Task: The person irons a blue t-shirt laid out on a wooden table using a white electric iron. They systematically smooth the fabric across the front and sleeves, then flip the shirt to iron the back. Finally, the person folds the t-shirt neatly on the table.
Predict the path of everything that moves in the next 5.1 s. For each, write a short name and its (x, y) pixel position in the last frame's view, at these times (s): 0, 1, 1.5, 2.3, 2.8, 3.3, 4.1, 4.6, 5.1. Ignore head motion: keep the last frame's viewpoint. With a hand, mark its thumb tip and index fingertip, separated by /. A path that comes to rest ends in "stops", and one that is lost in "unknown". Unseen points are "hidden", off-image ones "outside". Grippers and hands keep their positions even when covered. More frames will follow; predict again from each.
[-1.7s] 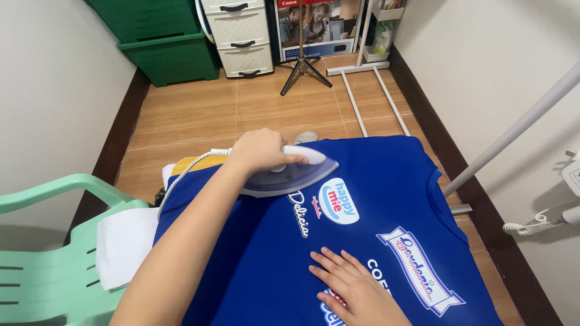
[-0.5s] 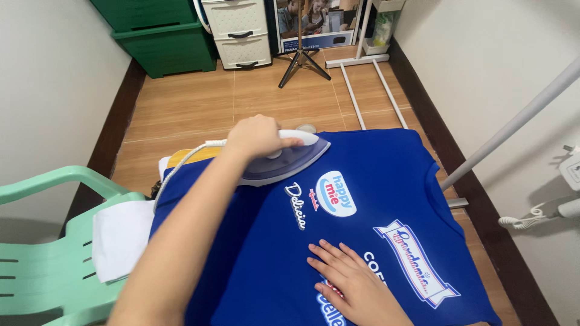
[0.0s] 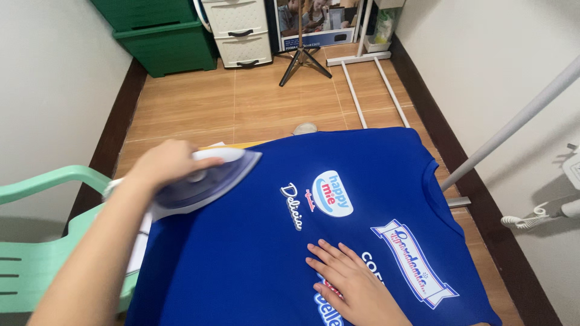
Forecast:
white and purple electric iron: (204, 179) (295, 152) (255, 167) (262, 162) (285, 148) (321, 176) (354, 155) (375, 150) (347, 173)
blue t-shirt with printed logos: (313, 231) (316, 226) (317, 229) (318, 231) (311, 225) (319, 223) (333, 226) stops
left hand: (221, 163)/(190, 173) (318, 130)/(290, 132) (276, 148)/(245, 154) (286, 146)/(257, 148) (313, 131)/(288, 130) (336, 176)/(317, 157) (382, 144)/(345, 133) (406, 143)/(368, 137) (370, 171)/(339, 157)
right hand: (316, 285)/(310, 262) (318, 286)/(311, 264) (318, 285)/(310, 261) (320, 286)/(313, 262) (321, 288)/(315, 264) (325, 284)/(317, 258) (322, 293)/(314, 261) (323, 293)/(316, 263) (329, 294)/(319, 271)

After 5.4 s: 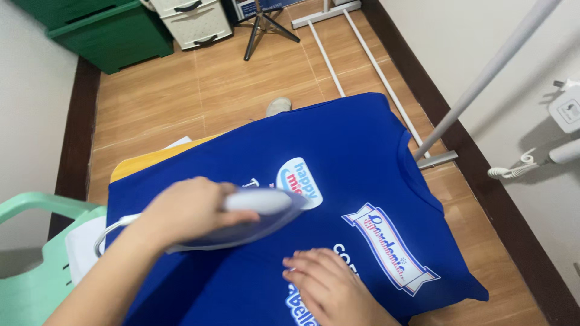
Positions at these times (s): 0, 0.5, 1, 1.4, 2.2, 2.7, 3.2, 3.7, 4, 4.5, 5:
white and purple electric iron: (236, 217) (187, 265) (193, 249) (224, 203) (236, 185) (261, 168) (267, 161) (245, 175) (272, 160) (261, 167) (234, 176)
blue t-shirt with printed logos: (290, 231) (281, 242) (276, 243) (296, 239) (291, 240) (293, 239) stops
left hand: (255, 219)/(233, 197) (205, 267)/(180, 253) (211, 241)/(179, 234) (243, 176)/(214, 189) (252, 159)/(221, 175) (281, 138)/(250, 153) (289, 131)/(260, 140) (262, 148)/(232, 163) (296, 129)/(267, 124) (282, 138)/(256, 145) (253, 149)/(226, 169)
right hand: (299, 290)/(289, 275) (302, 295)/(297, 249) (323, 236)/(320, 202) (313, 147)/(325, 115) (323, 183)/(335, 114) (324, 183)/(337, 113) (326, 177)/(338, 107) (327, 183)/(337, 112) (330, 182)/(339, 111) (329, 182)/(340, 112) (331, 143)/(339, 111)

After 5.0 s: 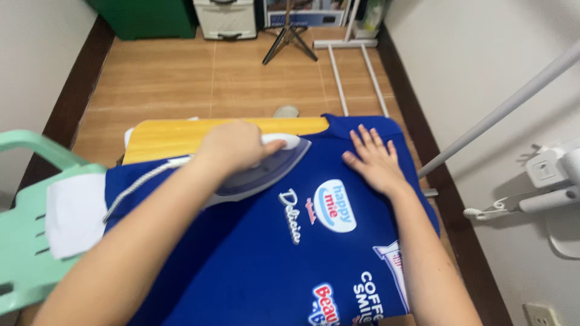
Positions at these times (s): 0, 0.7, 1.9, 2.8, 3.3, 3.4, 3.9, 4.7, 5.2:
white and purple electric iron: (257, 167) (156, 194) (199, 170) (221, 234) (204, 223) (203, 218) (286, 274) (190, 181) (194, 177)
blue t-shirt with printed logos: (292, 235) (285, 234) (308, 230) (312, 235) (315, 233) (315, 236) (315, 229) (312, 238) (313, 239)
left hand: (283, 145)/(250, 159) (171, 174)/(135, 188) (211, 170)/(177, 164) (227, 239)/(201, 220) (214, 210)/(174, 209) (217, 207)/(177, 209) (307, 283)/(261, 278) (204, 155)/(167, 168) (210, 148)/(173, 164)
right hand: (344, 157)/(354, 131) (350, 159)/(359, 133) (294, 174)/(293, 148) (299, 176)/(297, 153) (302, 178)/(299, 154) (303, 178)/(299, 154) (318, 172)/(305, 158) (302, 184)/(307, 155) (307, 172)/(311, 151)

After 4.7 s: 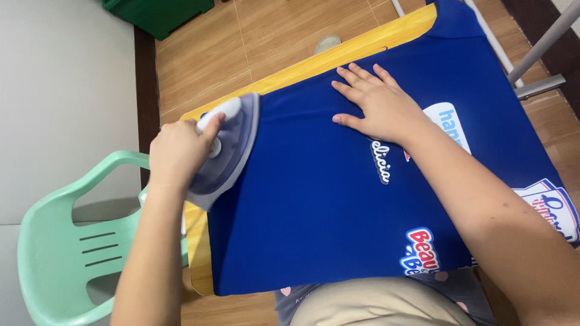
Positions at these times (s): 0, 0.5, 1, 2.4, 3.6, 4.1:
white and purple electric iron: (222, 149) (225, 145) (265, 145) (201, 157) (273, 162) (269, 173)
left hand: (223, 121)/(199, 143) (227, 111)/(204, 138) (269, 128)/(236, 139) (208, 130)/(185, 155) (284, 144)/(246, 152) (276, 168)/(244, 167)
right hand: (336, 120)/(335, 83) (340, 104)/(340, 77) (367, 81)/(360, 52) (356, 97)/(350, 67) (357, 96)/(349, 77) (356, 97)/(348, 82)

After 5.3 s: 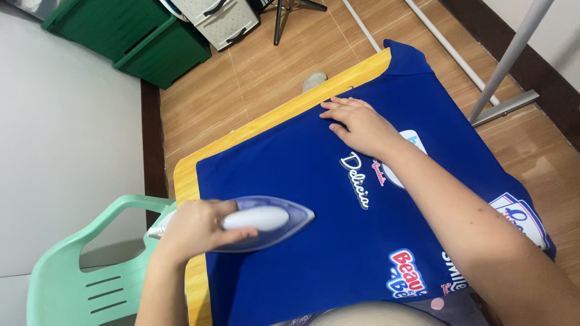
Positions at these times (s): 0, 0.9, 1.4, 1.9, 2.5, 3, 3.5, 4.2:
white and purple electric iron: (254, 224) (213, 200) (226, 185) (252, 180) (205, 194) (179, 209) (238, 171) (287, 153)
blue t-shirt with printed logos: (353, 206) (350, 206) (353, 207) (353, 206) (358, 204) (342, 210) (352, 204) (330, 200)
left hand: (255, 234)/(231, 218) (218, 189)/(190, 196) (232, 178)/(202, 177) (264, 162)/(231, 169) (211, 169)/(186, 181) (182, 192)/(159, 203) (242, 163)/(210, 169) (303, 134)/(274, 138)
right hand: (331, 127)/(322, 117) (329, 129)/(322, 118) (331, 129)/(323, 117) (334, 127)/(326, 116) (276, 256)/(255, 220) (245, 277)/(232, 244) (359, 208)/(370, 157) (361, 239)/(367, 190)

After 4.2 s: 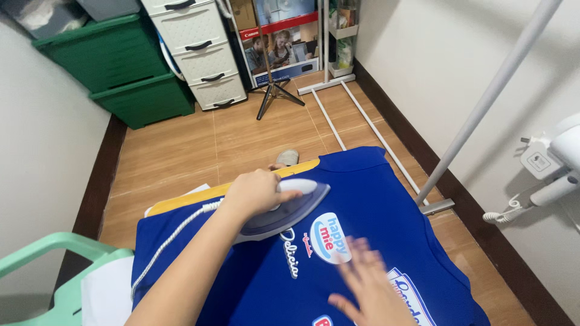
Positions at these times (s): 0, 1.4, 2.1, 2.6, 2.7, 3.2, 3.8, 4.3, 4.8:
white and purple electric iron: (281, 208) (309, 234) (347, 204) (359, 203) (361, 207) (326, 261) (296, 192) (347, 183) (309, 160)
blue t-shirt with printed logos: (308, 258) (285, 273) (297, 278) (298, 279) (299, 282) (288, 297) (292, 279) (293, 272) (291, 270)
left hand: (299, 195)/(271, 194) (328, 228)/(296, 217) (378, 189)/(348, 189) (386, 194)/(353, 191) (387, 198)/(353, 193) (355, 257)/(319, 247) (304, 186)/(275, 174) (374, 178)/(343, 166) (336, 143)/(309, 144)
right hand: (331, 299)/(341, 252) outside/(303, 323) outside outside outside outside (347, 276)/(358, 238) (352, 281)/(368, 242) (351, 285)/(367, 245)

